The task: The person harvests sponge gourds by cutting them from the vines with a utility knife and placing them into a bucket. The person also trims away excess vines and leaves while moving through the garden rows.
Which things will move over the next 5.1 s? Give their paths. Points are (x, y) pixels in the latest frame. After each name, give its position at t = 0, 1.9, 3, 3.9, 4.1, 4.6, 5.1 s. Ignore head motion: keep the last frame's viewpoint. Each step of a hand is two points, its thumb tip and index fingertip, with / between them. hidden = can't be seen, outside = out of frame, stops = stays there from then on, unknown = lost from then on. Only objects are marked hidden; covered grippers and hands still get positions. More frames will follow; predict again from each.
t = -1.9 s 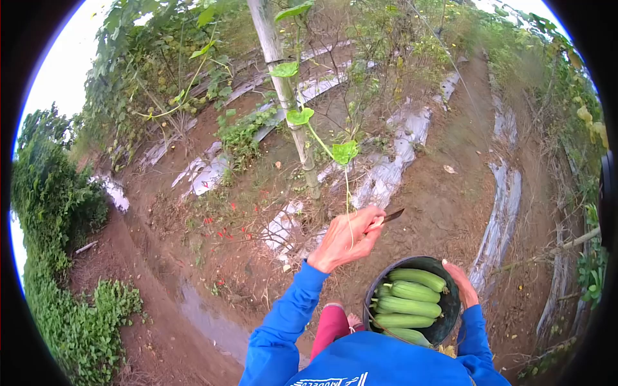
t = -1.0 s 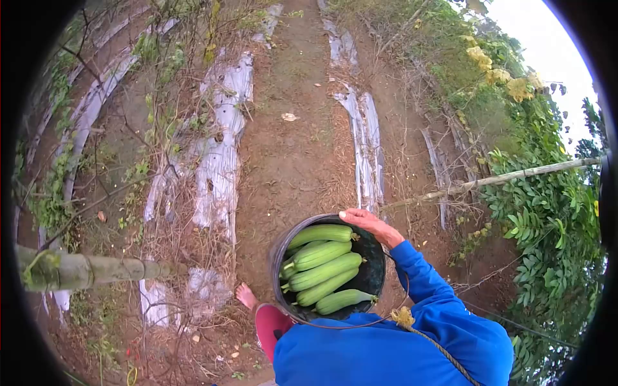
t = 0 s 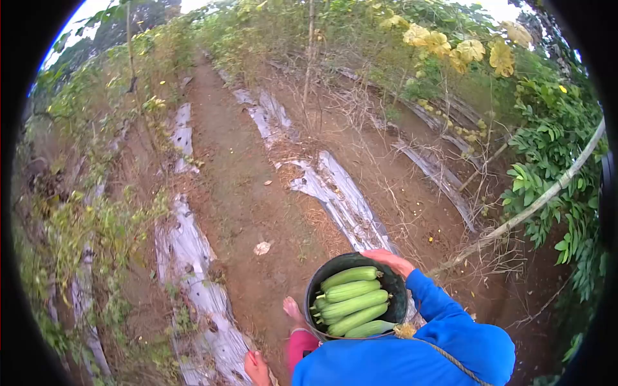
red utility knife: (253, 359) hidden (216, 93) (271, 27) (288, 21) (294, 18) (298, 13)
black bucket: (355, 297) (276, 153) (282, 127) (294, 111) stops
left hand: (255, 353)/(259, 355) (170, 63)/(172, 59) (216, 89)/(218, 92) (269, 28)/(270, 30) (286, 21)/(286, 24) (295, 14)/(299, 14) (298, 9)/(301, 10)
right hand: (376, 259)/(363, 254) (259, 88)/(259, 95) (270, 75)/(273, 82) (298, 28)/(300, 28) (304, 24)/(305, 26) (324, 10)/(333, 13) (321, 7)/(328, 8)

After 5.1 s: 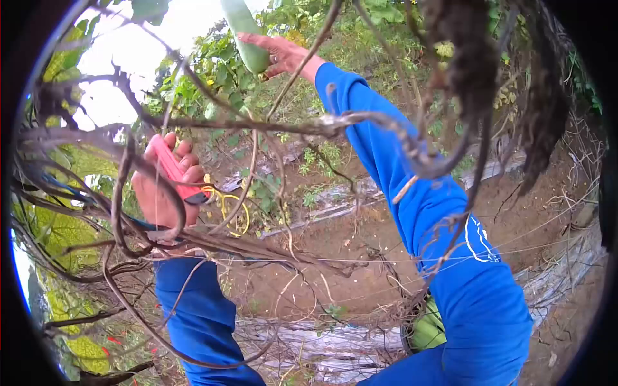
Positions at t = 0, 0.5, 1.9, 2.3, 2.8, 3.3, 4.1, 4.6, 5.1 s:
red utility knife: (174, 168) hidden hidden hidden hidden outside outside outside outside
black bucket: (426, 326) (426, 326) (426, 326) (426, 326) (426, 326) (426, 326) (426, 326) (426, 326) outside
green sponge gourd: (244, 31) (252, 18) (368, 207) outside outside (530, 385) outside outside (154, 382)
left hand: (149, 149)/(170, 136) (198, 31)/(194, 33) (252, 379)/(238, 358) unknown
right hand: (242, 41)/(250, 44) (278, 52)/(272, 66) (376, 240)/(354, 206) outside outside unknown

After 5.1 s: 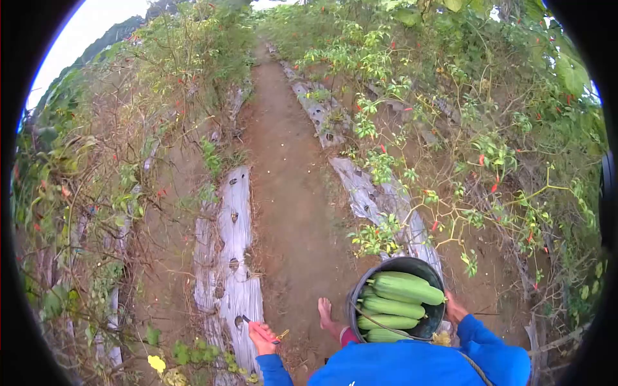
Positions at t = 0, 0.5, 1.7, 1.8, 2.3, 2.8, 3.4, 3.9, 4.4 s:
red utility knife: (261, 332) (244, 283) (255, 140) (254, 134) (251, 106) (259, 75) (261, 65) (263, 54) (265, 49)
black bucket: (397, 302) (347, 251) (324, 154) (320, 146) (306, 121) (298, 112) (293, 98) (288, 87) (288, 80)
left hand: (249, 323)/(258, 325) (232, 274)/(241, 278) (250, 135)/(255, 137) (248, 130)/(254, 132) (249, 102)/(253, 105) (258, 72)/(261, 74) (262, 64)/(263, 65) (264, 53)/(265, 54) (266, 49)/(267, 50)
right hand: (445, 286)/(429, 296) (380, 196)/(373, 203) (328, 99)/(323, 103) (321, 92)/(317, 97) (302, 75)/(300, 79) (295, 72)/(293, 76) (289, 62)/(288, 65) (289, 55)/(288, 58) (286, 53)/(286, 56)

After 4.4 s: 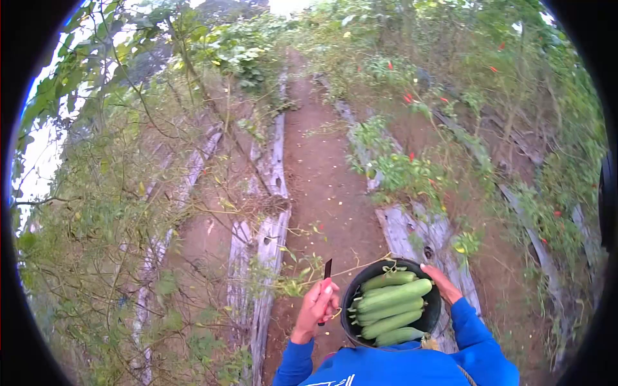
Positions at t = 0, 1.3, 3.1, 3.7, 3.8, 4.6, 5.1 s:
red utility knife: (325, 288) (260, 107) hidden (283, 82) (285, 78) (290, 72) (286, 70)
black bucket: (391, 303) (328, 167) (302, 100) (307, 87) (307, 85) (312, 79) (307, 73)
left hand: (329, 288)/(335, 288) (257, 105)/(261, 103) (259, 81)/(255, 83) (284, 82)/(284, 82) (286, 78)/(287, 78) (291, 71)/(292, 72) (287, 69)/(288, 71)
right hand: (423, 267)/(416, 271) (341, 143)/(339, 149) (308, 89)/(307, 93) (315, 78)/(314, 82) (316, 76)/(315, 80) (319, 73)/(318, 75) (314, 66)/(313, 69)

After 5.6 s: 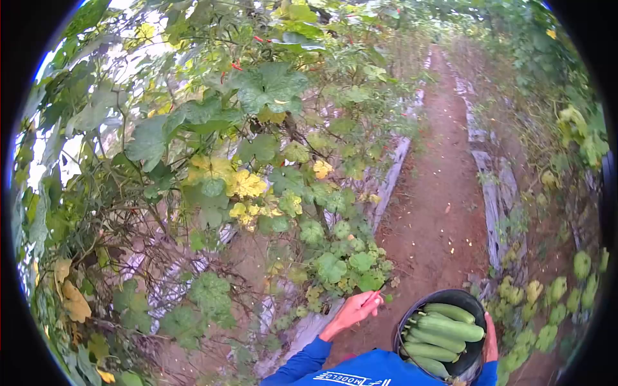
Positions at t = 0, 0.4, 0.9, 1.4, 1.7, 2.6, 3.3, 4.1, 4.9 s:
red utility knife: (371, 298) (407, 254) (400, 191) (433, 144) (452, 128) (439, 93) (443, 85) (441, 74) (436, 69)
black bucket: (441, 337) (467, 254) (456, 183) (458, 149) (467, 128) (456, 100) (452, 89) (457, 81) (457, 75)
left hand: (379, 301)/(381, 302) (415, 254)/(415, 259) (406, 190)/(408, 196) (437, 143)/(438, 147) (455, 127)/(456, 131) (440, 93)/(441, 96) (444, 85)/(445, 87) (442, 74)/(443, 75) (437, 69)/(438, 70)
right hand: (490, 313)/(479, 312) (486, 240)/(475, 245) (479, 182)/(474, 187) (473, 153)/(470, 160) (479, 136)/(476, 142) (471, 106)/(469, 110) (461, 96)/(460, 101) (467, 82)/(466, 85) (466, 79)/(465, 83)

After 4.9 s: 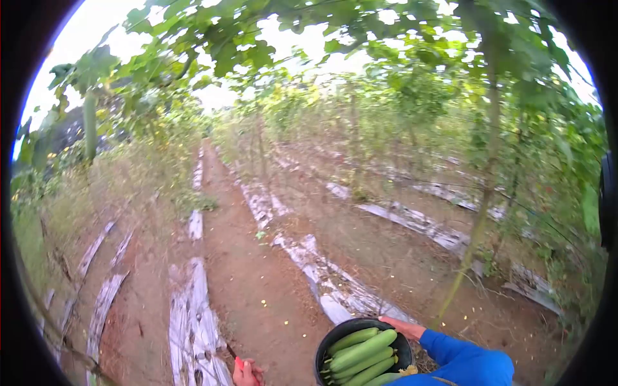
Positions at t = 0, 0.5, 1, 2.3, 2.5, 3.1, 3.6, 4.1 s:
red utility knife: (238, 361) (180, 319) (75, 186) (94, 99) (90, 102) (173, 265) (264, 294) (272, 292)
black bucket: (364, 354) (307, 323) (173, 215) stops
green sponge gourd: (90, 125) (90, 125) (90, 125) (117, 118) (117, 119) (227, 216) (291, 282) (285, 314)
left hand: (245, 361)/(251, 362) (183, 317)/(188, 316) (80, 185)/(82, 185) (94, 107)/(91, 108) (89, 111)/(86, 113) (177, 265)/(180, 270) (266, 291)/(268, 298) (273, 292)/(273, 299)
right hand: (380, 320)/(372, 330) (321, 291)/(320, 301) (189, 215)/(196, 220) (119, 124)/(118, 135) (121, 123)/(117, 136) (242, 221)/(251, 227) (307, 294)/(317, 303) (296, 324)/(314, 329)

